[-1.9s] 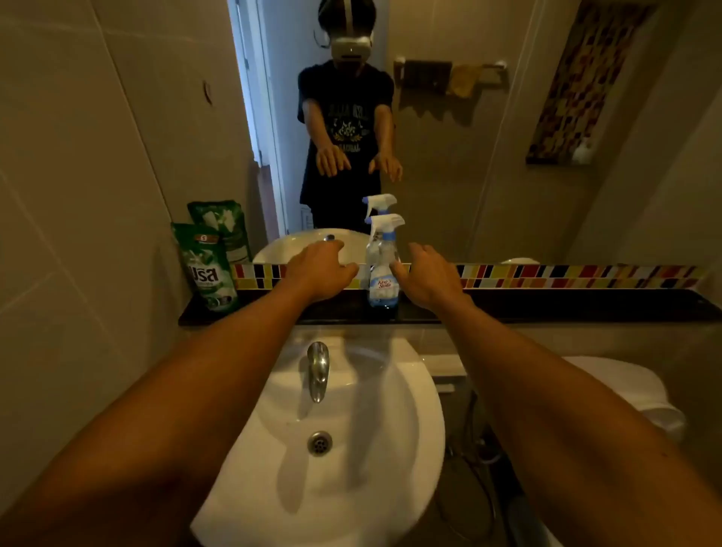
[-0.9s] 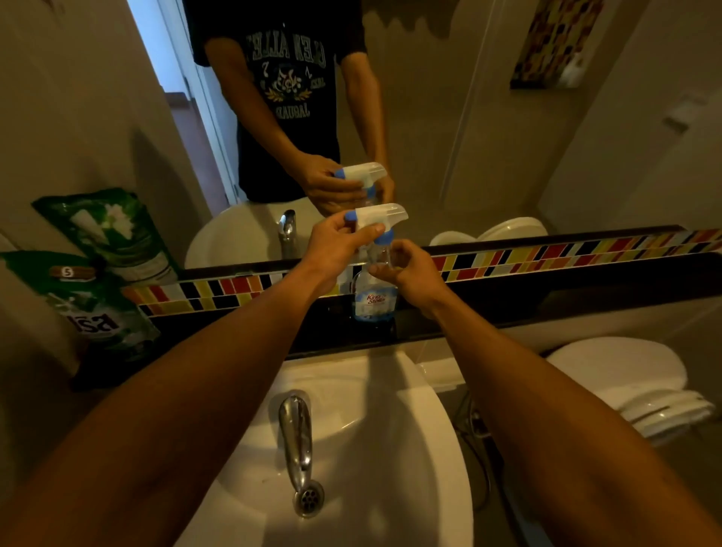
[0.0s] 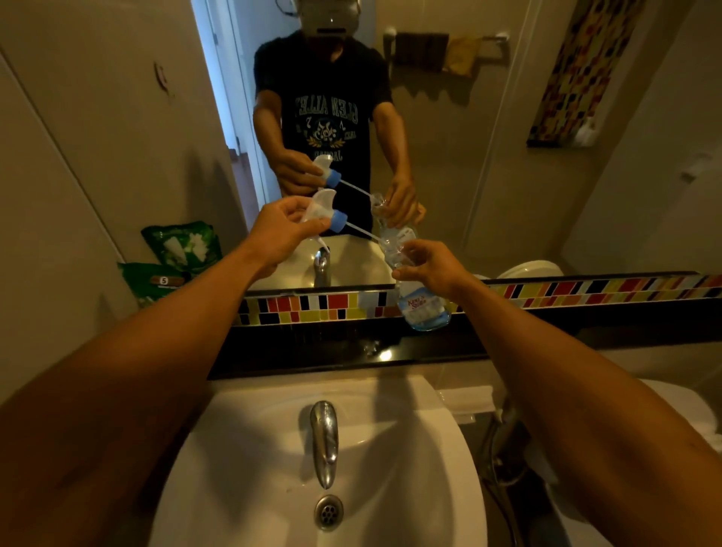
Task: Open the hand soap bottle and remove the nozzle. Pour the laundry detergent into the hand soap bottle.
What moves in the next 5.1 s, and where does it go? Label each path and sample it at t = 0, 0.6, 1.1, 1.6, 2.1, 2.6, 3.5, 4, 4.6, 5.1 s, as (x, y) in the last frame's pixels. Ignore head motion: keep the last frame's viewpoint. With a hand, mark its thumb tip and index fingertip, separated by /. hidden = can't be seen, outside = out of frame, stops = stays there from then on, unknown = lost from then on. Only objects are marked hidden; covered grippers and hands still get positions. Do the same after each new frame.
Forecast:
clear plastic bottle with blue label: (417, 294) (424, 289) (401, 303) (354, 314) (340, 324) (339, 324) (344, 319) stops
white and blue spray nozzle with tube: (324, 212) (255, 214) (254, 277) (280, 325) (283, 335) (287, 337) (292, 338) (292, 338) (292, 338) hidden
green detergent refill pouch: (156, 289) (156, 289) (156, 289) (156, 289) (156, 289) (156, 289) (156, 289) (172, 310) (205, 308) (263, 304)
left hand: (326, 222)/(321, 209) (263, 219)/(255, 202) (257, 280)/(247, 272) (275, 329)/(274, 319) (277, 344)/(280, 340) (275, 341)/(276, 337) (129, 326)/(116, 302) (150, 313)/(131, 287) (170, 297)/(171, 289) (225, 280)/(228, 271)
right hand: (396, 278)/(400, 253) (406, 268)/(412, 244) (398, 280)/(398, 258) (349, 291)/(349, 275) (336, 301)/(334, 285) (335, 310)/(339, 285) (212, 323)/(220, 302) (203, 318)/(201, 315) (242, 312)/(236, 312) (295, 304)/(286, 301)

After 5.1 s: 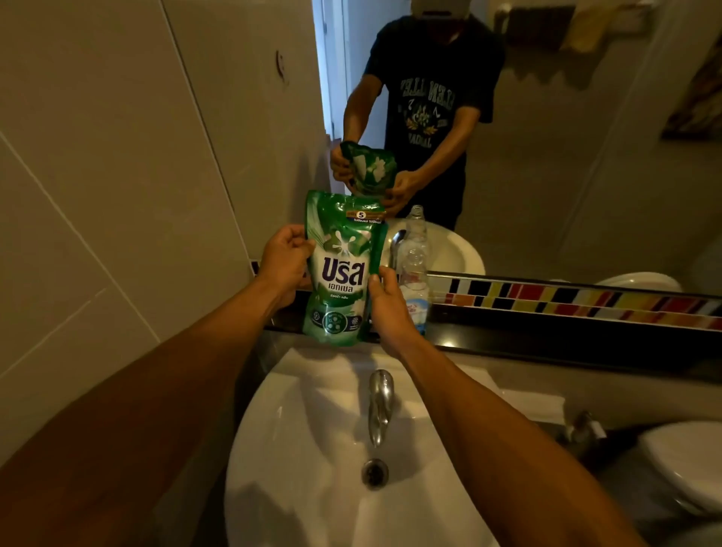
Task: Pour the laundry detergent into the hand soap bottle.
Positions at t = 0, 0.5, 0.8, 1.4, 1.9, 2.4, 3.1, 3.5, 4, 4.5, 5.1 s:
green detergent refill pouch: (342, 268) (366, 280) (363, 281) (362, 278) (361, 278) (360, 276) (359, 275) (358, 274) stops
left hand: (313, 244)/(317, 236) (341, 251)/(347, 242) (343, 248)/(350, 235) (344, 245)/(349, 226) (346, 243)/(351, 223) (348, 240)/(354, 219) (347, 237)/(354, 216) (347, 236)/(354, 216) (346, 232)/(354, 212) stops
right hand: (370, 274)/(362, 271) (387, 288)/(384, 273) (386, 294)/(381, 280) (379, 296)/(377, 279) (379, 299)/(390, 277) (377, 298)/(390, 278) (374, 296)/(390, 275) (372, 296)/(391, 274) (372, 294)/(384, 273) stops

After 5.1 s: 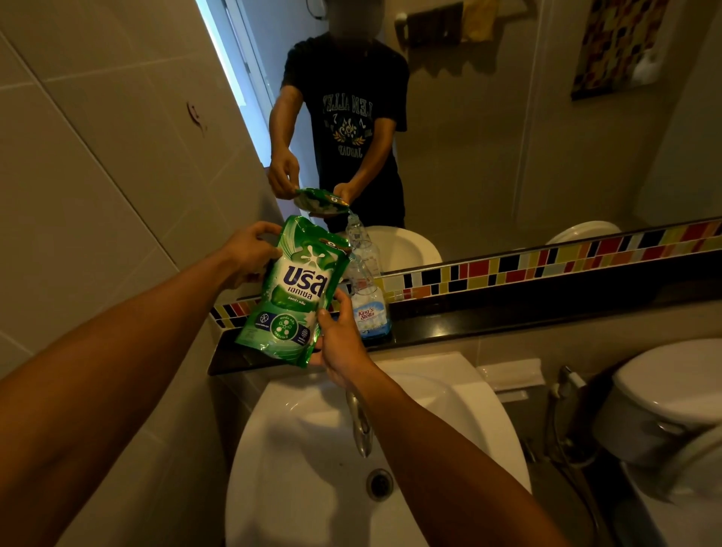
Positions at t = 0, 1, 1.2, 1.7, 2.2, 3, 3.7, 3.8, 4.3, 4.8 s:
green detergent refill pouch: (297, 291) (293, 289) (292, 289) (292, 289) (291, 288) (289, 285) (290, 285) (289, 284) (297, 288) (316, 298)
left hand: (279, 254)/(284, 233) (276, 252)/(283, 232) (276, 252)/(283, 231) (277, 252)/(284, 231) (276, 250)/(284, 230) (275, 248)/(283, 227) (276, 246)/(283, 226) (276, 246)/(283, 225) (278, 253)/(282, 232) (288, 273)/(289, 254)
right hand: (316, 307)/(324, 286) (313, 306)/(321, 286) (313, 307)/(320, 286) (313, 306)/(320, 286) (310, 305)/(319, 286) (309, 302)/(315, 284) (309, 301)/(316, 282) (308, 302)/(316, 284) (316, 304)/(323, 284) (335, 311)/(339, 292)

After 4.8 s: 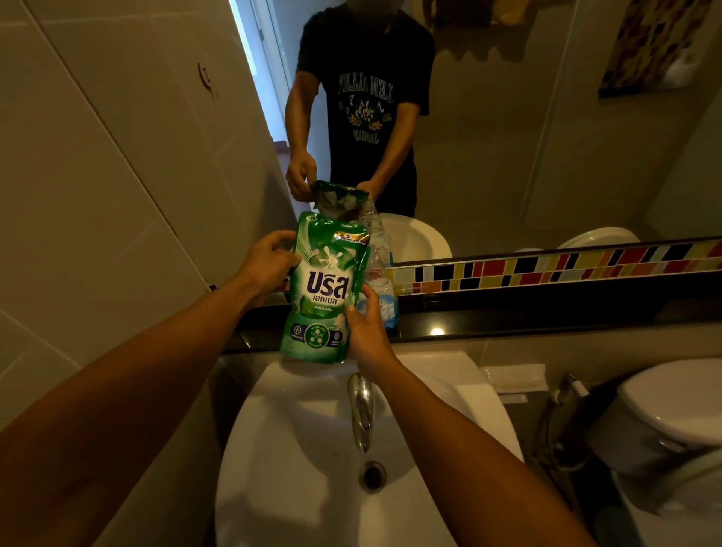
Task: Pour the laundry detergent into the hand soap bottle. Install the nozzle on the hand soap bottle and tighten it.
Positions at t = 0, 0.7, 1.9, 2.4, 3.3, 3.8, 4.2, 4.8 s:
white and blue spray nozzle with tube: hidden hidden (318, 316) (318, 316) (329, 312) (301, 297) (235, 232) (254, 179)
green detergent refill pouch: (326, 288) (296, 294) (215, 285) (222, 287) stops
left hand: (297, 259)/(300, 238) (266, 288)/(269, 283) (186, 290)/(184, 278) (244, 331)/(238, 325) (334, 317)/(321, 311) (306, 302)/(300, 302) (240, 235)/(229, 231) (254, 186)/(242, 171)
right hand: (344, 302)/(350, 282) (339, 299)/(337, 301) (259, 288)/(250, 285) (310, 304)/(311, 300) (364, 276)/(370, 258) (383, 280)/(386, 261) (384, 285)/(385, 262) (385, 286)/(384, 266)

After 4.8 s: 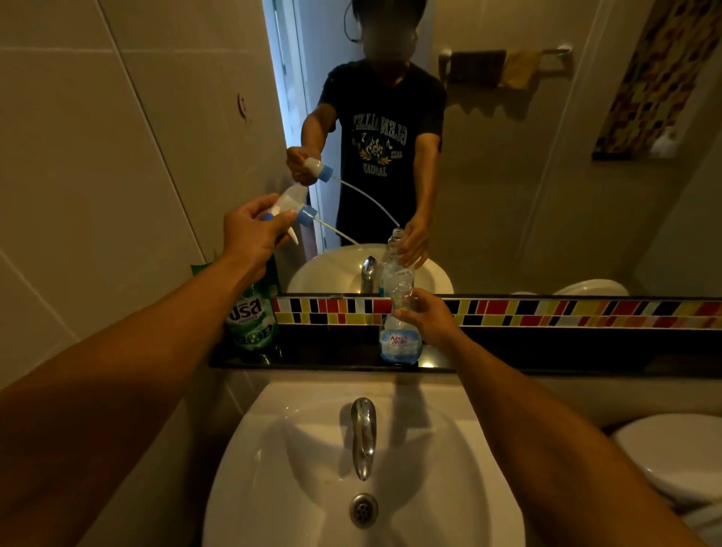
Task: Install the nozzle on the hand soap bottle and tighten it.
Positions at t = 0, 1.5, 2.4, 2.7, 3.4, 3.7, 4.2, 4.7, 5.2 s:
clear plastic bottle with blue label: (402, 334) (400, 334) (400, 334) (400, 335) (406, 337) (403, 338) (395, 339) (396, 344) (391, 345)
white and blue spray nozzle with tube: (293, 205) (404, 266) (407, 269) (404, 261) (398, 240) (393, 236) (382, 235) (381, 238) (374, 238)
left hand: (292, 212)/(281, 196) (396, 271)/(401, 249) (411, 285)/(405, 256) (409, 277)/(404, 247) (409, 253)/(398, 226) (403, 250)/(392, 221) (395, 250)/(382, 220) (391, 255)/(381, 224) (383, 251)/(373, 220)
right hand: (397, 314)/(398, 295) (396, 311)/(397, 294) (398, 308)/(398, 291) (396, 303)/(396, 288) (395, 288)/(394, 278) (391, 285)/(389, 273) (382, 285)/(381, 274) (381, 290)/(380, 278) (376, 290)/(374, 279)

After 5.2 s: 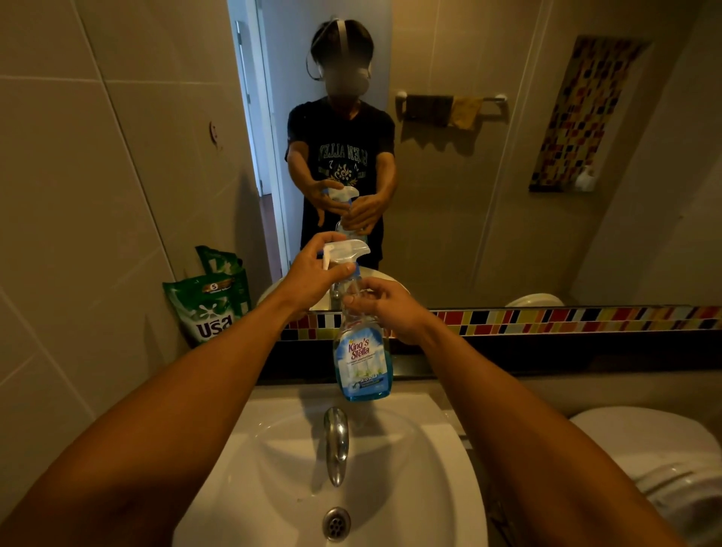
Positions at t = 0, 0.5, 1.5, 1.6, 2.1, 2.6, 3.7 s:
clear plastic bottle with blue label: (361, 352) (360, 353) (362, 357) (361, 357) (363, 358) (365, 350) (370, 332)
white and blue spray nozzle with tube: (345, 253) (345, 256) (338, 258) (338, 256) (345, 266) (361, 283) (370, 280)
left hand: (353, 264)/(344, 238) (354, 267)/(344, 241) (353, 273)/(340, 247) (350, 272)/(339, 244) (358, 282)/(347, 251) (349, 308)/(337, 281) (369, 348)/(363, 325)
right hand: (347, 299)/(345, 290) (347, 300)/(345, 293) (343, 304)/(341, 298) (343, 302)/(341, 296) (348, 310)/(345, 303) (359, 322)/(359, 307) (367, 310)/(369, 294)

